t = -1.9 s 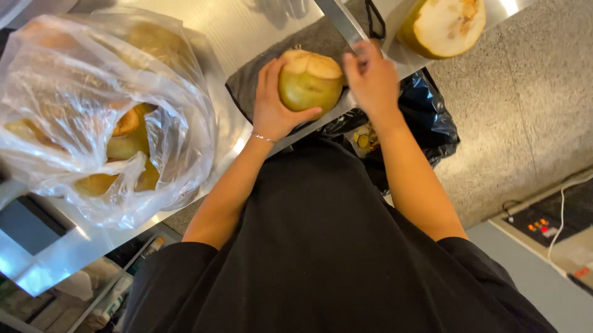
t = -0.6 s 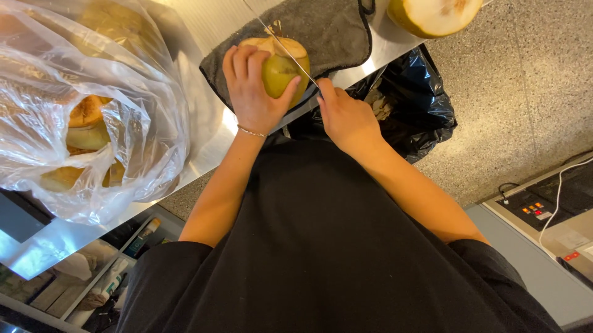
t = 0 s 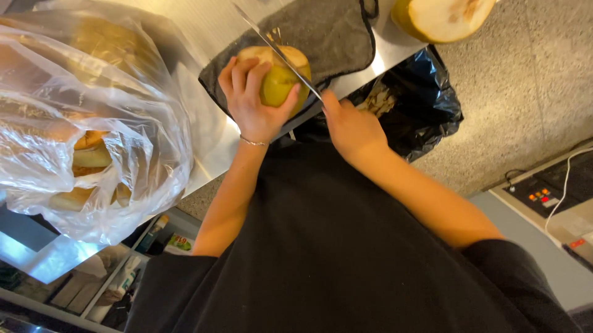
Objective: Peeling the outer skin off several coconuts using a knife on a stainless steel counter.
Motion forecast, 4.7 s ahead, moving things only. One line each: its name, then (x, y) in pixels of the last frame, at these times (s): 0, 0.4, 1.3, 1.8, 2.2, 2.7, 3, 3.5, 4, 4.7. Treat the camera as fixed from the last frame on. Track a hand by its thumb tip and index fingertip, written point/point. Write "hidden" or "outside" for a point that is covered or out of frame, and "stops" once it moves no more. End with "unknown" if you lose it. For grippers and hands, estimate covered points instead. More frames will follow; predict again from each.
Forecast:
green coconut: (276, 78) (274, 78) (297, 77) (303, 77) (308, 75) (308, 78) (304, 66) (308, 63) (307, 68) (291, 93)
large knife with black handle: (289, 63) (286, 61) (321, 80) (321, 73) (328, 79) (325, 74) (326, 65) (322, 58) (331, 59) (346, 60)
rounded slice of coconut husk: hidden hidden hidden hidden hidden hidden hidden hidden (356, 38) (327, 68)
left hand: (295, 85)/(269, 66) (292, 87)/(265, 65) (315, 85)/(292, 61) (322, 86)/(300, 62) (323, 83)/(304, 59) (326, 86)/(309, 61) (318, 67)/(297, 39) (325, 71)/(304, 34) (326, 86)/(302, 49) (307, 118)/(264, 64)
right hand: (325, 116)/(330, 105) (329, 112)/(331, 99) (348, 126)/(355, 115) (344, 119)/(352, 105) (350, 125)/(360, 117) (345, 119)/(353, 107) (338, 106)/(350, 97) (340, 100)/(348, 87) (351, 102)/(360, 79) (341, 94)/(335, 73)

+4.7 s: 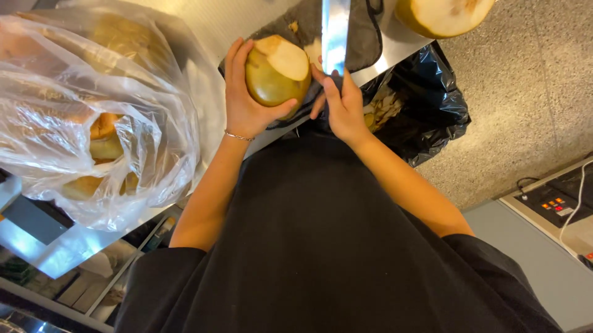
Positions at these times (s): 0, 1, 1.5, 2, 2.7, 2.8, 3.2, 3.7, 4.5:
green coconut: (277, 73) (252, 60) (253, 57) (261, 56) (258, 56) (253, 55) (244, 64) (244, 69) (245, 70)
large knife with black handle: (335, 44) (278, 61) (277, 53) (286, 51) (286, 46) (289, 49) (328, 26) (315, 15) outside
rounded slice of coconut husk: (315, 52) (299, 66) (299, 66) (299, 66) (299, 66) (299, 66) (320, 54) (293, 65) (295, 38)
left hand: (293, 99)/(251, 43) (281, 75)/(250, 49) (279, 73)/(252, 45) (286, 72)/(263, 44) (273, 74)/(247, 44) (264, 72)/(235, 41) (246, 83)/(225, 49) (269, 102)/(223, 58) (267, 101)/(228, 57)
right hand: (328, 78)/(324, 58) (303, 111)/(312, 104) (312, 107)/(315, 97) (304, 91)/(311, 82) (305, 88)/(311, 77) (307, 83)/(315, 74) (329, 67)/(334, 48) (294, 70)/(318, 46) (298, 39)/(315, 15)

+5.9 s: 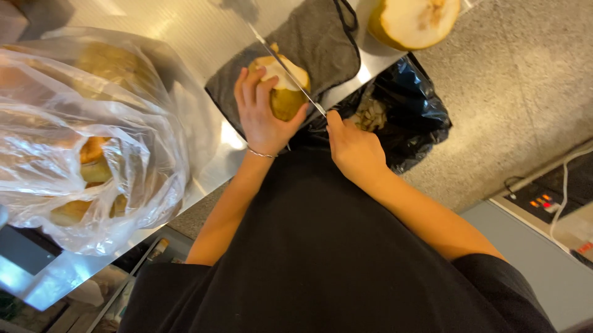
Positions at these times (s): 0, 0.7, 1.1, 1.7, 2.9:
green coconut: (279, 87) (280, 80) (290, 81) (293, 87) (284, 70)
large knife with black handle: (295, 80) (310, 88) (315, 82) (303, 54) (307, 57)
left hand: (303, 105)/(276, 81) (299, 93)/(274, 70) (308, 97)/(286, 71) (308, 110)/(287, 82) (303, 90)/(267, 56)
right hand: (326, 127)/(331, 119) (340, 131)/(345, 121) (334, 120)/(340, 111) (324, 99)/(332, 78) (326, 95)/(333, 88)

